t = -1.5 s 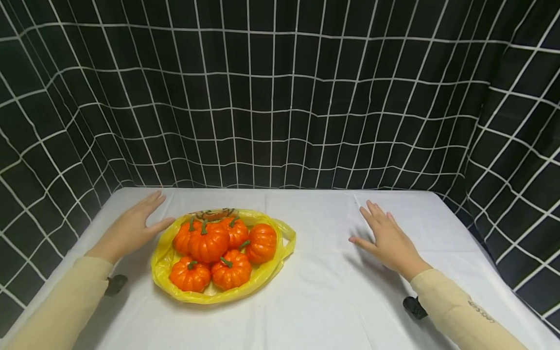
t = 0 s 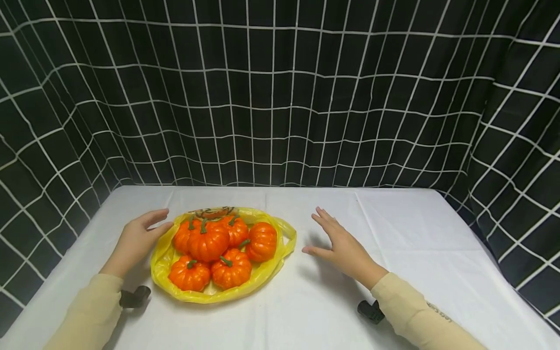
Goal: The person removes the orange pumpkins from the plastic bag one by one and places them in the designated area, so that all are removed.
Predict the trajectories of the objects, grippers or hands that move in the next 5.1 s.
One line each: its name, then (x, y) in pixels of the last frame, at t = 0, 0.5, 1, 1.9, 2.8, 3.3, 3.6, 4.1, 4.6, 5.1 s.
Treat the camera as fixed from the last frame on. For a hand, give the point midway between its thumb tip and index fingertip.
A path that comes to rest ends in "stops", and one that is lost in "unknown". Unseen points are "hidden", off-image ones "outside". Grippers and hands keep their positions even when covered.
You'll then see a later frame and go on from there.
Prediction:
small orange pumpkin: (262, 241) (262, 241) (262, 241) (262, 241) (259, 242) (261, 241) (262, 240) (264, 237) (272, 231) (290, 224)
right hand: (317, 226) (309, 229) (299, 229) (275, 234) (271, 235) (273, 233) (273, 233) (276, 229) (285, 223) (303, 218)

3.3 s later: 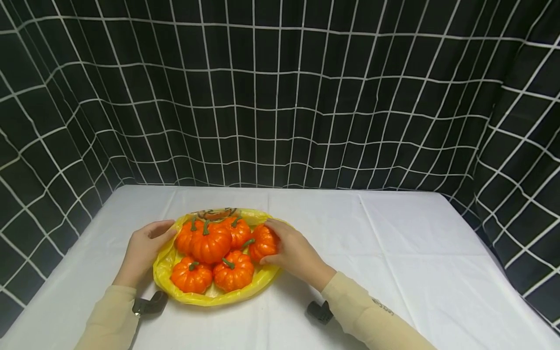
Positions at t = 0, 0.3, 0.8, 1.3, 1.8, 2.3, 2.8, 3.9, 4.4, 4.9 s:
small orange pumpkin: (263, 243) (265, 242) (267, 239) (275, 233) (294, 226) (305, 223) (314, 221) (326, 223) (326, 226) (328, 230)
right hand: (276, 235) (276, 235) (279, 231) (288, 225) (307, 220) (318, 217) (327, 215) (339, 214) (339, 217) (340, 220)

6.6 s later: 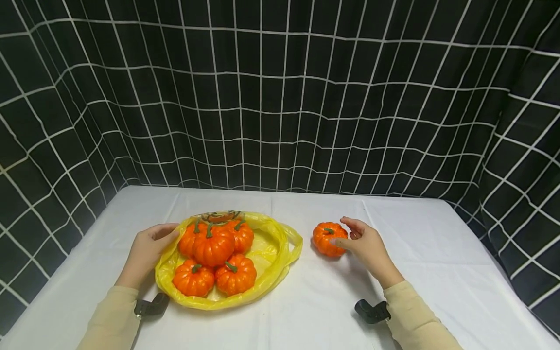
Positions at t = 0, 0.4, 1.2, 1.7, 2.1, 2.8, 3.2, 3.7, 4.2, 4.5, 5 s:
small orange pumpkin: (213, 246) (213, 246) (213, 246) (213, 246) (213, 246) (213, 246) (214, 245) (214, 245) (224, 233) (239, 229) (255, 226)
right hand: (343, 224) (326, 220) (279, 221) (263, 225) (252, 229) (236, 234) (234, 235) (234, 234) (243, 223) (257, 220) (271, 218)

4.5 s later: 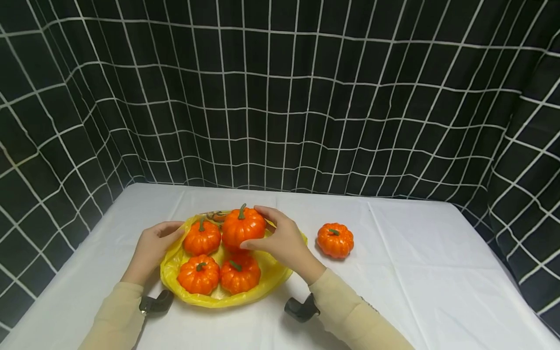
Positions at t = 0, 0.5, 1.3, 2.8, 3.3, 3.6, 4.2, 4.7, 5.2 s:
small orange pumpkin: (244, 228) (259, 225) (296, 228) (363, 222) (377, 222) (386, 224) (392, 230) (390, 238) (387, 241)
right hand: (262, 219) (277, 218) (311, 222) (375, 216) (389, 215) (395, 217) (400, 223) (398, 229) (396, 232)

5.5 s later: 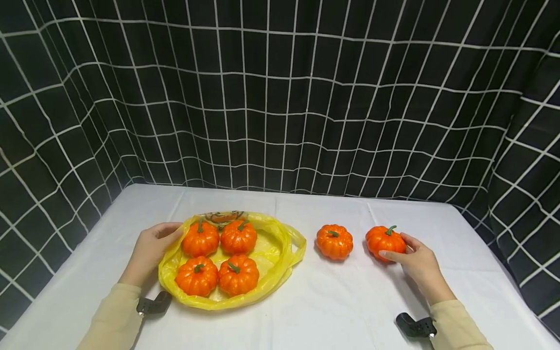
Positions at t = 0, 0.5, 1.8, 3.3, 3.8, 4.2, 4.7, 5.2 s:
small orange pumpkin: (238, 275) (238, 275) (238, 275) (238, 275) (238, 275) (239, 272) (247, 260) (270, 254)
right hand: (394, 236) (393, 236) (309, 242) (253, 258) (253, 261) (253, 260) (262, 249) (283, 243)

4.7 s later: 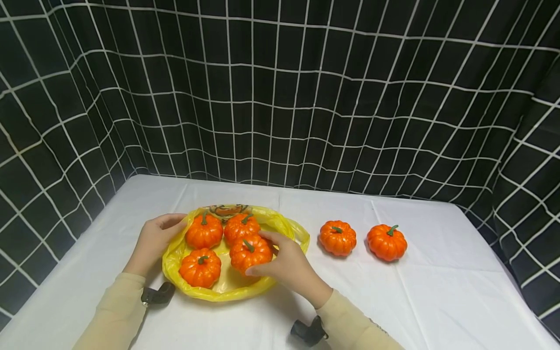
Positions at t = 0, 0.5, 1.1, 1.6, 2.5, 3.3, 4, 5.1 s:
small orange pumpkin: (251, 254) (274, 249) (309, 247) (332, 251) (377, 251) (422, 250) (444, 246) (437, 247)
right hand: (266, 243) (287, 239) (320, 237) (342, 241) (383, 241) (427, 239) (448, 234) (443, 233)

